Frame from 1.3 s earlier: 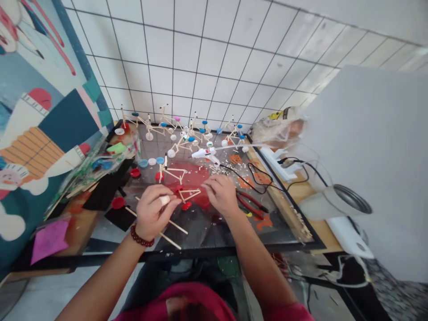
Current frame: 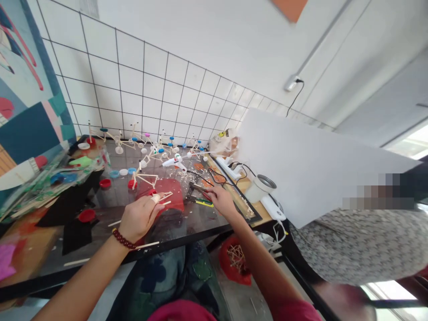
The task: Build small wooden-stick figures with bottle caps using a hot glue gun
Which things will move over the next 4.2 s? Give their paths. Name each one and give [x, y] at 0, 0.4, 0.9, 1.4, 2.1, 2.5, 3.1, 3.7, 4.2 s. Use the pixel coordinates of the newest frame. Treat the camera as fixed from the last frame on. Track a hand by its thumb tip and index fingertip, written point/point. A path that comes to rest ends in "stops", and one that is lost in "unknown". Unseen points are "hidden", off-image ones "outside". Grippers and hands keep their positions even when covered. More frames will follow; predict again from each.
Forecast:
red-handled pliers: [203, 192] [199, 188] [204, 189] [204, 189] [204, 189] [202, 191] [202, 191] [196, 211] [196, 223]
long wooden stick: [137, 247] [137, 247] [137, 247] [137, 247] [141, 250] [162, 264] [163, 261] [156, 235] [137, 286]
short wooden stick piece: hidden hidden [176, 200] [186, 204] [188, 201] stops
left hand: [161, 206]/[164, 196] [157, 200]/[152, 203] [164, 197]/[168, 200] [176, 188]/[170, 199] [154, 224]/[160, 225] [172, 233]/[177, 233] [172, 230]/[177, 229] [143, 212]/[146, 203] [113, 228]/[140, 226]
right hand: [211, 193]/[207, 192] [199, 184]/[198, 187] [175, 202]/[176, 205] [191, 207]/[188, 207] [173, 211]/[172, 214] [216, 203]/[212, 202] [210, 204]/[211, 200] [193, 230]/[190, 234] [191, 243]/[192, 253]

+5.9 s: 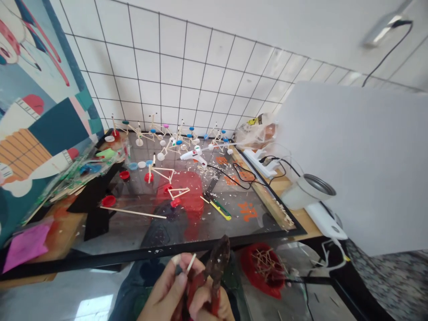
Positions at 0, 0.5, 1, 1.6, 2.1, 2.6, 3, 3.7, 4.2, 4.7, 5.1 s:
red-handled pliers: [214, 270] [209, 257] [229, 255] [210, 269] [204, 274] [204, 274] [207, 285] [207, 251] [200, 225] [194, 224] [186, 222]
long wooden stick: [187, 270] [168, 255] [191, 262] [187, 271] [188, 268] [188, 267] [193, 267] [194, 225] [192, 204] [163, 243] [156, 240]
left hand: [188, 274]/[197, 263] [173, 259]/[171, 242] [181, 263]/[186, 246] [193, 268]/[198, 274] [190, 270]/[190, 289] [191, 269]/[191, 288] [193, 274]/[193, 294] [198, 232]/[193, 247] [194, 211]/[185, 228] [191, 213]/[188, 222] [183, 214]/[180, 225]
right hand: [193, 312]/[186, 317] [199, 302]/[195, 312] [219, 318]/[215, 303] outside/[196, 294] [220, 318]/[190, 296] [226, 313]/[202, 303] outside/[212, 320] [219, 268]/[206, 249] [213, 247]/[197, 218] [212, 244]/[197, 225] [201, 243]/[189, 220]

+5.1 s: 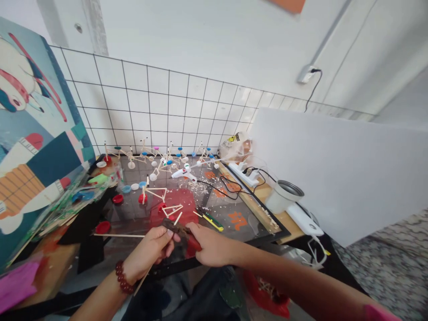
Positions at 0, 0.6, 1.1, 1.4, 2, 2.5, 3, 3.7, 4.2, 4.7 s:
red-handled pliers: [182, 232] [178, 234] [177, 236] [176, 238] [152, 242] [146, 237] [154, 240] [170, 243] [166, 246] [166, 246]
long wooden stick: [155, 258] [149, 265] [149, 265] [148, 267] [111, 275] [81, 275] [110, 247] [147, 257] [156, 293] [166, 310]
short wooden stick piece: hidden hidden hidden hidden hidden [140, 221] [134, 215] [150, 225] [166, 248] [177, 263]
left hand: [179, 229]/[178, 241] [169, 224]/[168, 238] [170, 221]/[165, 238] [169, 224]/[165, 239] [142, 228]/[134, 245] [138, 229]/[125, 238] [140, 209]/[132, 217] [154, 226]/[159, 223] [173, 251]/[175, 255] [186, 265]/[190, 271]
right hand: [199, 256]/[185, 236] [189, 250]/[181, 238] [189, 250]/[181, 237] [189, 251]/[182, 237] [157, 262]/[156, 241] [159, 255]/[159, 239] [174, 253]/[166, 234] [169, 262]/[176, 240] [178, 238]/[174, 243] [175, 254]/[176, 259]

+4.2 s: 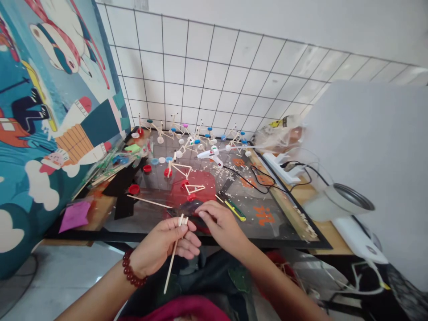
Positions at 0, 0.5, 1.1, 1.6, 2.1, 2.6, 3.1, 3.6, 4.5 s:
long wooden stick: [173, 254] [181, 271] [182, 267] [187, 254] [173, 242] [164, 232] [131, 210] [119, 193] [122, 183]
short wooden stick piece: [186, 220] [195, 236] [196, 234] [196, 239] [182, 276] [183, 254] [211, 200] [210, 192] [180, 196]
left hand: [193, 225]/[194, 229] [203, 241]/[206, 247] [198, 241]/[201, 252] [194, 250]/[197, 248] [183, 258]/[188, 254] [181, 241]/[182, 239] [151, 221]/[150, 217] [133, 199]/[133, 196] [137, 198]/[137, 194]
right hand: [198, 214]/[194, 218] [193, 228]/[193, 232] [197, 226]/[194, 227] [198, 224]/[200, 231] [191, 288]/[182, 302] [190, 254]/[188, 258] [217, 207]/[212, 201] [216, 191]/[214, 194] [181, 195]/[181, 200]

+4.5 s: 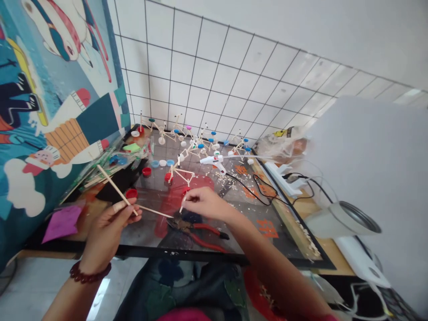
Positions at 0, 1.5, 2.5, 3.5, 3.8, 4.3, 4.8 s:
red-handled pliers: [192, 230] [192, 230] [203, 250] [215, 278] [212, 287] [210, 287] [217, 283]
long wooden stick: [118, 190] [177, 293] [156, 256] [174, 281] [179, 278] [189, 269] [201, 266]
short wooden stick piece: [182, 206] [160, 199] stops
left hand: [134, 207]/[134, 201] outside/[183, 285] [160, 256]/[175, 253] [183, 265]/[192, 280] [188, 267]/[193, 289] [193, 271]/[196, 297] [203, 275]/[203, 294]
right hand: [184, 206]/[183, 211] [210, 265]/[208, 274] [208, 281]/[210, 278] outside/[204, 288] outside/[198, 301] outside [237, 314]/[223, 295]

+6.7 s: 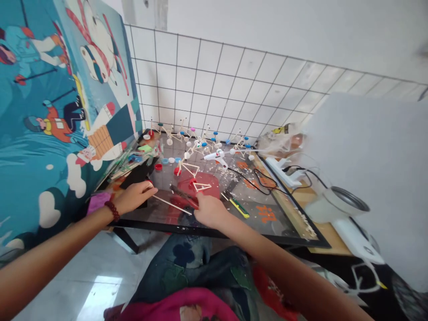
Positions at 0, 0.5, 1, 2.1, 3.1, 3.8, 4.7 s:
red-handled pliers: [185, 197] [211, 210] [217, 213] [225, 200] [227, 206] [226, 207] [255, 259]
long wooden stick: hidden hidden hidden [202, 216] [200, 242] [202, 245] [208, 227]
short wooden stick piece: hidden [151, 165] hidden [204, 218] [204, 232] [208, 235] [216, 235]
left hand: [161, 191]/[151, 197] [141, 170]/[143, 173] [153, 166]/[152, 171] [211, 206]/[213, 205] [215, 231]/[218, 242] [218, 234]/[221, 245] [210, 229]/[218, 229]
right hand: [196, 211]/[197, 202] [222, 224]/[218, 215] [222, 226]/[216, 218] [208, 219]/[214, 211] [213, 222]/[217, 218] [211, 224]/[216, 219] [227, 233]/[236, 238]

